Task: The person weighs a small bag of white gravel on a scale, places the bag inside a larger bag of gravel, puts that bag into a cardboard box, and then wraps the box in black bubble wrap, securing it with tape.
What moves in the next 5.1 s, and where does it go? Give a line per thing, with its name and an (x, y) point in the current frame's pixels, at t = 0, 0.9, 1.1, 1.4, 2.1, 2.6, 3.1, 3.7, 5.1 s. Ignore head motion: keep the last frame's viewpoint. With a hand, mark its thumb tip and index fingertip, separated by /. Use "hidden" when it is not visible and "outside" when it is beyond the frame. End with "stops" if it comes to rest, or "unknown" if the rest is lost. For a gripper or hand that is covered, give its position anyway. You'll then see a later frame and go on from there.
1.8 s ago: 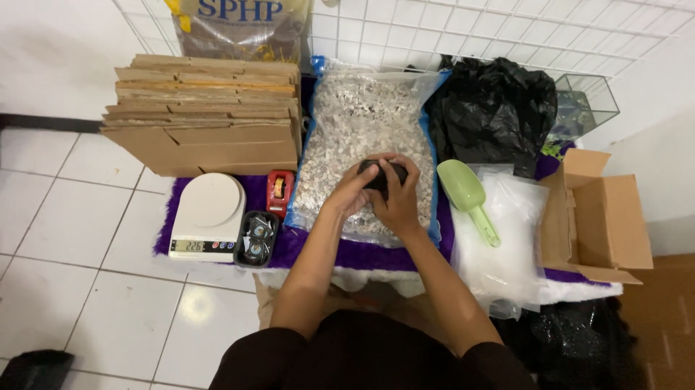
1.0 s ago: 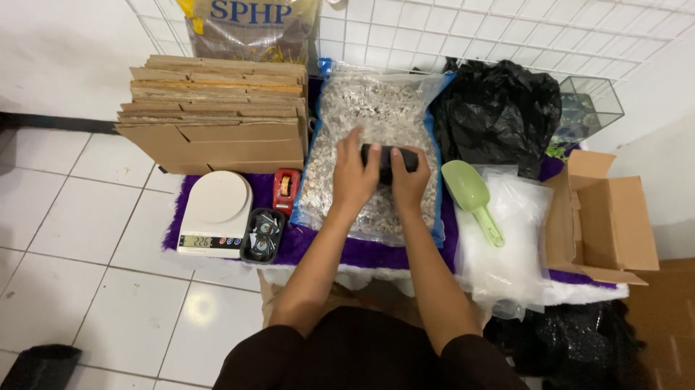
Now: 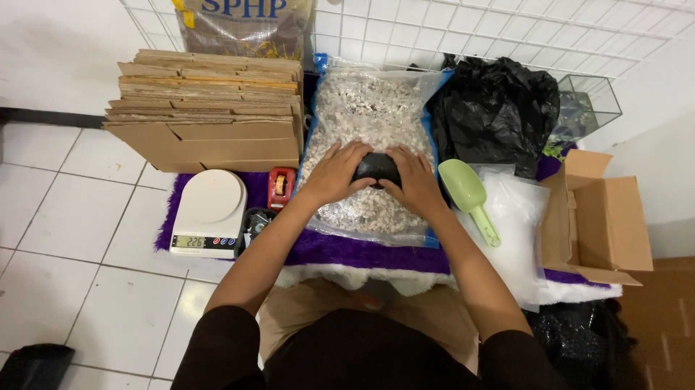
small black wrapped packet: (378, 169) (380, 169) (380, 169) (380, 169) (380, 169) (380, 169) (380, 169) (380, 169) (392, 125)
small cardboard box: (593, 223) (593, 223) (593, 223) (593, 223) (593, 223) (596, 221) (592, 219) (642, 188) (376, 149)
left hand: (373, 183)/(373, 151) (364, 188)/(349, 157) (362, 189)/(349, 156) (360, 185)/(349, 156) (357, 186)/(350, 158) (354, 185)/(349, 161) (354, 186)/(347, 159) (355, 183)/(340, 153) (401, 149)/(385, 128)
right hand: (378, 181)/(386, 150) (384, 187)/(411, 157) (384, 190)/(413, 161) (385, 190)/(412, 161) (465, 193)/(472, 180) (566, 231)/(571, 231) (556, 236)/(571, 231) (620, 231)/(619, 227) (402, 181)/(395, 176)

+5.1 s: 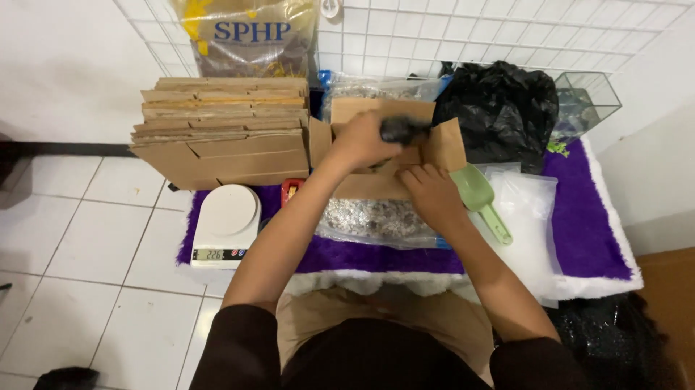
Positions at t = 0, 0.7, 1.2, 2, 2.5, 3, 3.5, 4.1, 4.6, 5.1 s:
small black wrapped packet: (400, 130) (376, 166) (378, 168) (382, 172) (384, 170) (387, 170) (384, 171) (386, 170) (389, 171) (393, 168)
left hand: (410, 151)/(393, 134) (374, 158)/(366, 151) (363, 175)/(360, 162) (358, 179)/(362, 168) (357, 174)/(365, 161) (356, 174)/(368, 162) (354, 176)/(362, 166) (364, 175)/(363, 167) (389, 171)/(371, 157) (383, 162)/(376, 151)
right hand: (412, 184)/(405, 179) (401, 180)/(398, 159) (390, 183)/(387, 166) (395, 189)/(390, 167) (408, 186)/(397, 166) (409, 184)/(414, 173) (414, 186)/(416, 176) (412, 182)/(413, 175) (413, 185)/(409, 173) (417, 195)/(402, 152)

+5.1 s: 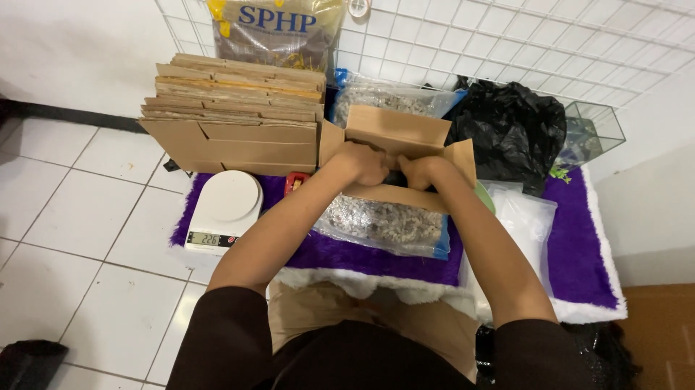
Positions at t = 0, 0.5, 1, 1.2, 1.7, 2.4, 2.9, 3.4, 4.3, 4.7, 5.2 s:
small black wrapped packet: (395, 178) (384, 176) stops
left hand: (387, 171)/(380, 159) (372, 156)/(383, 145) (276, 228)/(271, 218) (273, 227)/(273, 220) (269, 233)/(270, 228) (266, 226)/(270, 221) (266, 228)/(269, 222) (268, 223)/(284, 213) (274, 234)/(279, 222) (274, 233)/(277, 222) (311, 206)/(311, 197)

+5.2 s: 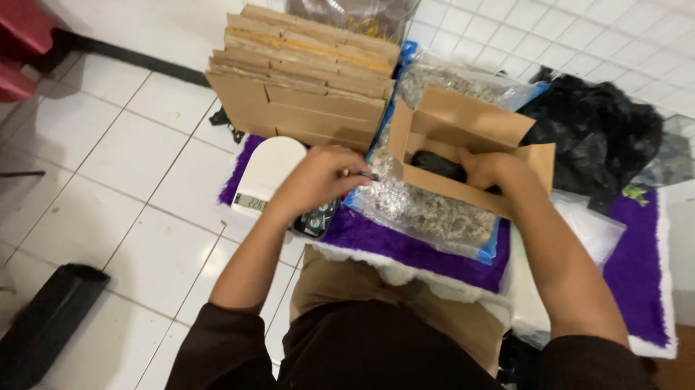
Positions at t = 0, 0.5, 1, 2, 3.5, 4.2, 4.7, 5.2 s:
small black wrapped packet: (439, 166) (464, 171) stops
small black sticker with round logo: (367, 174) (469, 155) (468, 156) (474, 155) (472, 152) (453, 138) (443, 147) (446, 146)
left hand: (370, 188)/(373, 179) (470, 162)/(464, 160) (472, 161)/(467, 168) (476, 143)/(470, 155) (460, 124)/(461, 141) (453, 161)/(445, 150) (445, 164)/(438, 154) (446, 164)/(437, 155)
right hand: (467, 204)/(465, 156) (476, 189)/(472, 176) (488, 146)/(479, 152) (491, 153)/(482, 162) (490, 152)/(484, 163) (464, 136)/(459, 140) (456, 143)/(452, 148) (457, 143)/(456, 153)

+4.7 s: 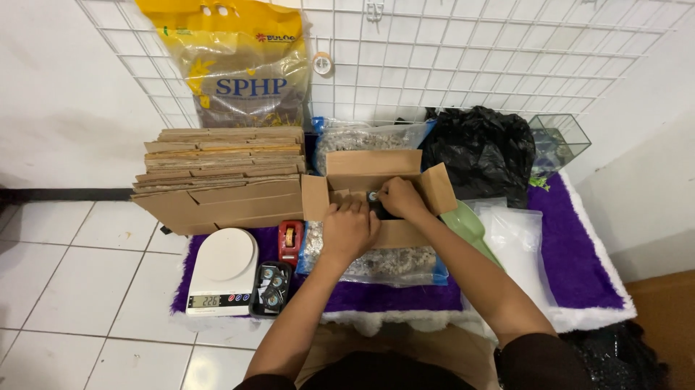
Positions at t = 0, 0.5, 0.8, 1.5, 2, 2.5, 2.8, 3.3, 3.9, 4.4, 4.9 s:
left hand: (372, 214)/(365, 207) (373, 215)/(365, 208) (372, 216)/(366, 208) (333, 237)/(290, 197) (364, 236)/(314, 189) (352, 201)/(318, 173) (353, 198)/(334, 162) (354, 203)/(322, 157) (358, 205)/(340, 163) (359, 190)/(356, 191) (362, 185)/(341, 188)
right hand: (381, 192)/(381, 196) (381, 191)/(385, 200) (387, 190)/(385, 193) (426, 237)/(468, 197) (414, 249)/(454, 192) (426, 205)/(448, 179) (423, 204)/(451, 176) (425, 207)/(448, 170) (429, 205)/(414, 186) (414, 190)/(411, 195) (413, 181)/(425, 183)

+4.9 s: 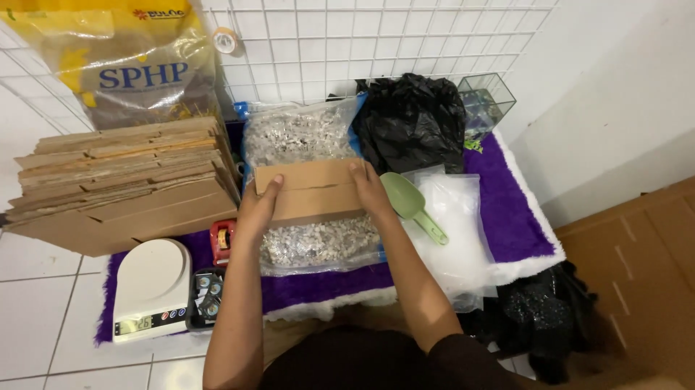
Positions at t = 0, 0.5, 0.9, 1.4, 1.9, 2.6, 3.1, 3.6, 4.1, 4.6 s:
small cardboard box: (311, 191) (313, 199) (314, 195) (366, 204) (496, 263) (499, 263) (442, 230) (318, 247) (348, 278) (350, 171)
black bubble wrap sheet: (538, 312) (538, 312) (538, 312) (538, 312) (538, 312) (572, 315) outside (433, 102) (350, 160) (348, 173)
left hand: (290, 171)/(273, 176) (280, 187)/(267, 181) (282, 186)/(268, 187) (326, 195)/(314, 192) (466, 235)/(442, 231) (476, 232)/(446, 231) (405, 214)/(407, 209) (272, 237)/(279, 221) (279, 252)/(304, 240) (307, 158)/(298, 165)
right hand: (345, 159)/(362, 159) (353, 168)/(353, 159) (348, 162)/(351, 158) (412, 174)/(406, 154) (566, 276)/(563, 267) (598, 303)/(615, 316) outside (366, 182)/(368, 175) (326, 229)/(325, 218) (364, 251)/(349, 235)

